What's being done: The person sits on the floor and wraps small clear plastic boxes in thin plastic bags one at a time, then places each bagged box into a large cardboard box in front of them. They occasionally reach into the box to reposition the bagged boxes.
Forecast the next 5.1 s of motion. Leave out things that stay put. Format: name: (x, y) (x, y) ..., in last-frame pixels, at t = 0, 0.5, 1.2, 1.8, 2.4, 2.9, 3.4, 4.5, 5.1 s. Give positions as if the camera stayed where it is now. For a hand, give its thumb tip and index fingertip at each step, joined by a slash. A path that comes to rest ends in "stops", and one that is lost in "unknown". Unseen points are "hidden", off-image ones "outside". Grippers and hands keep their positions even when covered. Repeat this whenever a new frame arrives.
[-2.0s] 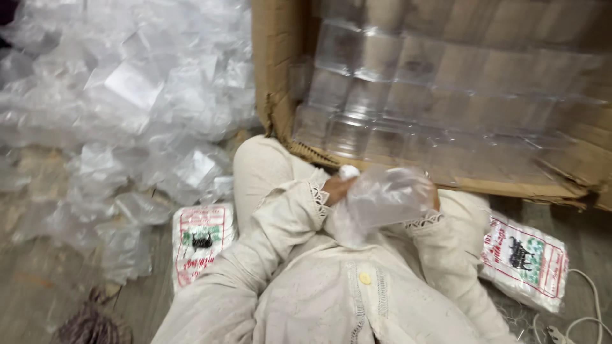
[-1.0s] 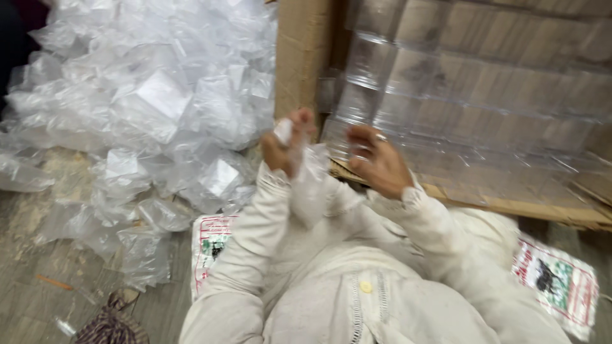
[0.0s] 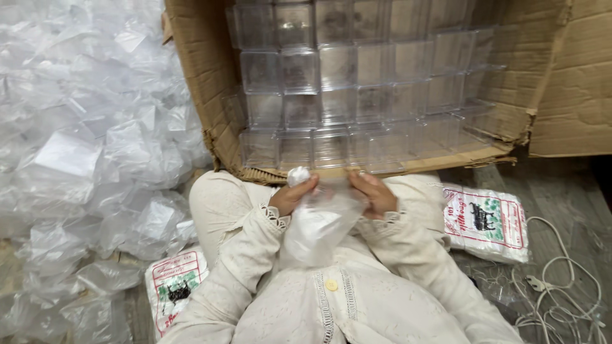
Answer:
bunch of thin plastic bags: (308, 229) (366, 208) (315, 245) (132, 170) (243, 127) (239, 107) (233, 108) (208, 159) (242, 218)
clear plastic box: (337, 196) (377, 143) (346, 205) (56, 117) hidden hidden hidden hidden hidden
thin plastic bag: (330, 205) (374, 133) (343, 196) (60, 118) hidden hidden hidden hidden hidden
row of clear plastic boxes: (356, 21) (356, 21) (356, 21) (356, 21) (356, 21) (359, 23) (367, 20) (376, 65) (363, 147)
left hand: (316, 175)/(324, 181) (367, 143)/(364, 148) (316, 199)/(325, 196) (64, 116)/(61, 127) (250, 54)/(237, 59) (259, 49)/(228, 62) (247, 49)/(219, 62) (227, 98)/(201, 109) (257, 183)/(228, 180)
right hand: (354, 176)/(346, 183) (410, 131)/(412, 142) (330, 150)/(331, 159) (327, 170)/(332, 176) (360, 131)/(362, 132) (452, 25)/outside (451, 21)/outside (514, 98)/(567, 55) (458, 154)/(493, 114)

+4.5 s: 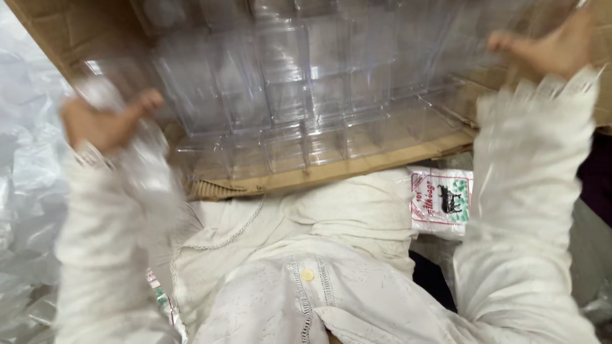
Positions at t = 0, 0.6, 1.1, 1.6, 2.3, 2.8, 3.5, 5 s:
bunch of thin plastic bags: (148, 172) (207, 218) (219, 209) (224, 202) (227, 153) (226, 135) (286, 219) (252, 247)
row of clear plastic boxes: (320, 62) (318, 154) (326, 161) (323, 166) stops
clear plastic box: hidden hidden hidden hidden (297, 90) (298, 85) (294, 157) (261, 220)
left hand: (156, 98)/(128, 113) (218, 180)/(185, 179) (216, 168)/(193, 163) (227, 163)/(203, 159) (293, 137)/(291, 125) (304, 137)/(302, 114) (296, 167)/(292, 155) (261, 214)/(257, 164)
right hand: (485, 67)/(544, 14) (427, 130)/(463, 86) (308, 130)/(302, 119) (318, 125)/(318, 107) (304, 102)/(301, 70) (297, 89)/(286, 68) (305, 171)/(316, 126) (271, 242)/(274, 177)

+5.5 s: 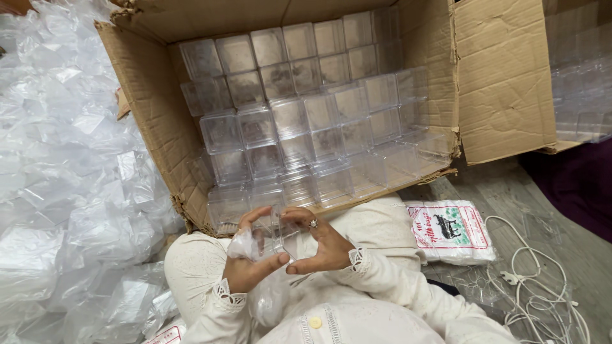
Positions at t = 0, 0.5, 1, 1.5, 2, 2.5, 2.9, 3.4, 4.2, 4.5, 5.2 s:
bunch of thin plastic bags: (268, 291) (245, 283) (219, 212) (228, 224) (226, 228) (282, 282) (282, 273) (293, 268) (279, 272) (279, 274) (268, 290)
clear plastic box: (274, 239) (263, 208) (233, 159) (234, 166) stops
clear plastic box: hidden hidden hidden hidden (329, 147) (335, 174) (326, 187) (306, 195) (292, 213) (291, 221) (299, 247)
left hand: (286, 259)/(265, 210) (262, 227)/(245, 202) (231, 161)/(206, 165) (235, 175)/(216, 189) (233, 178)/(216, 183) (301, 231)/(297, 231) (296, 225)/(290, 204) (295, 222)/(276, 184) (286, 227)/(274, 185) (291, 237)/(276, 195) (286, 231)/(294, 232)
right hand: (293, 272)/(285, 217) (273, 244)/(269, 198) (316, 162)/(327, 124) (309, 168)/(328, 151) (315, 154)/(328, 120) (335, 179)/(326, 170) (339, 180)/(341, 175) (323, 191)/(330, 177) (298, 240)/(302, 192) (297, 247)/(301, 197) (307, 268)/(302, 220)

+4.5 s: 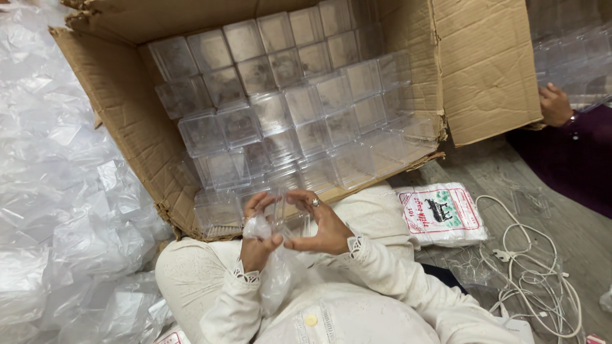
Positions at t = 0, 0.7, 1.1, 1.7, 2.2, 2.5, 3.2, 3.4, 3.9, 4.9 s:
bunch of thin plastic bags: (274, 272) (266, 288) (237, 274) (248, 273) (255, 271) (251, 273) (277, 270) (269, 284) (262, 289) (283, 260)
clear plastic box: (282, 218) (294, 243) (232, 209) (245, 208) (257, 206) (257, 206) hidden hidden hidden hidden
clear plastic box: hidden hidden hidden hidden hidden hidden (284, 214) (265, 223) (260, 235) (283, 194)
left hand: (283, 234)/(265, 193) (278, 228)/(287, 228) (236, 219)/(211, 224) (250, 215)/(223, 221) (260, 214)/(237, 227) (244, 219)/(237, 222) (273, 224)/(262, 192) (242, 233)/(244, 208) (233, 240)/(240, 215) (275, 203)/(268, 170)
right hand: (289, 244)/(290, 193) (303, 263)/(293, 216) (278, 163)/(293, 127) (349, 159)/(363, 141) (322, 195)/(313, 159) (340, 185)/(349, 150) (309, 176)/(306, 171) (319, 124)/(347, 102) (331, 99)/(342, 68) (300, 203)/(300, 165)

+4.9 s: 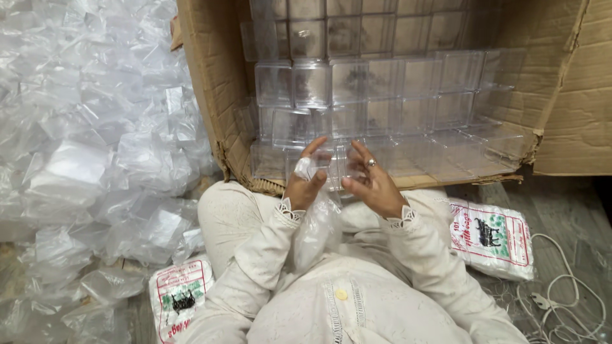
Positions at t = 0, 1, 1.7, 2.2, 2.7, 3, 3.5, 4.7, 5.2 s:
bunch of thin plastic bags: (316, 231) (302, 248) (303, 254) (297, 262) (310, 258) (306, 257) (289, 227) (258, 236) (289, 233)
clear plastic box: (333, 167) (332, 188) (331, 195) (338, 217) (333, 201) (342, 207) (308, 168) hidden hidden
clear plastic box: hidden hidden hidden hidden hidden hidden hidden (270, 167) (399, 116)
left hand: (325, 175)/(324, 139) (323, 198)/(321, 162) (333, 212)/(323, 168) (328, 223)/(328, 189) (339, 215)/(327, 175) (332, 221)/(327, 180) (304, 181)/(286, 174) (269, 182)/(252, 166) (301, 183)/(299, 178)
right hand: (346, 181)/(357, 143) (328, 215)/(343, 164) (332, 224)/(346, 174) (339, 249)/(341, 199) (338, 225)/(343, 188) (362, 213)/(356, 189) (382, 171)/(401, 159) (296, 170)/(296, 130) (401, 111)/(404, 82)

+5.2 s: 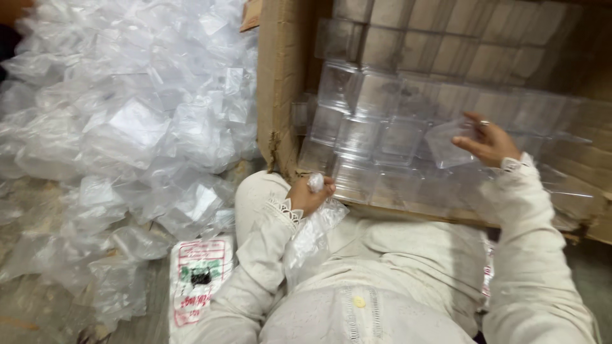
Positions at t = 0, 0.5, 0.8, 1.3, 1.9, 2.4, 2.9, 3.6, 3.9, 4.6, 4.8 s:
bunch of thin plastic bags: (311, 234) (352, 230) (339, 237) (322, 233) (324, 242) (318, 256) (321, 248) (316, 254) (302, 262) (316, 257) (303, 254)
clear plastic box: (449, 143) (372, 168) (374, 183) (375, 201) (353, 184) (359, 208) (355, 203) (352, 209) (349, 227) (348, 215) (352, 186)
left hand: (335, 188)/(332, 182) (365, 173)/(362, 133) (371, 190)/(361, 140) (329, 175)/(342, 148) (345, 191)/(337, 150) (357, 231)/(361, 177) (345, 213)/(346, 167) (341, 208)/(343, 177) (335, 208)/(341, 185) (329, 221)/(345, 182) (342, 211)/(332, 191)
right hand: (454, 138)/(464, 109) (376, 183)/(395, 140) (362, 206)/(400, 156) (407, 188)/(415, 173) (360, 214)/(378, 170) (355, 233)/(381, 177) (350, 233)/(375, 180) (341, 241)/(362, 190) (350, 256)/(354, 207) (368, 217)/(355, 194) (367, 212)/(371, 185)

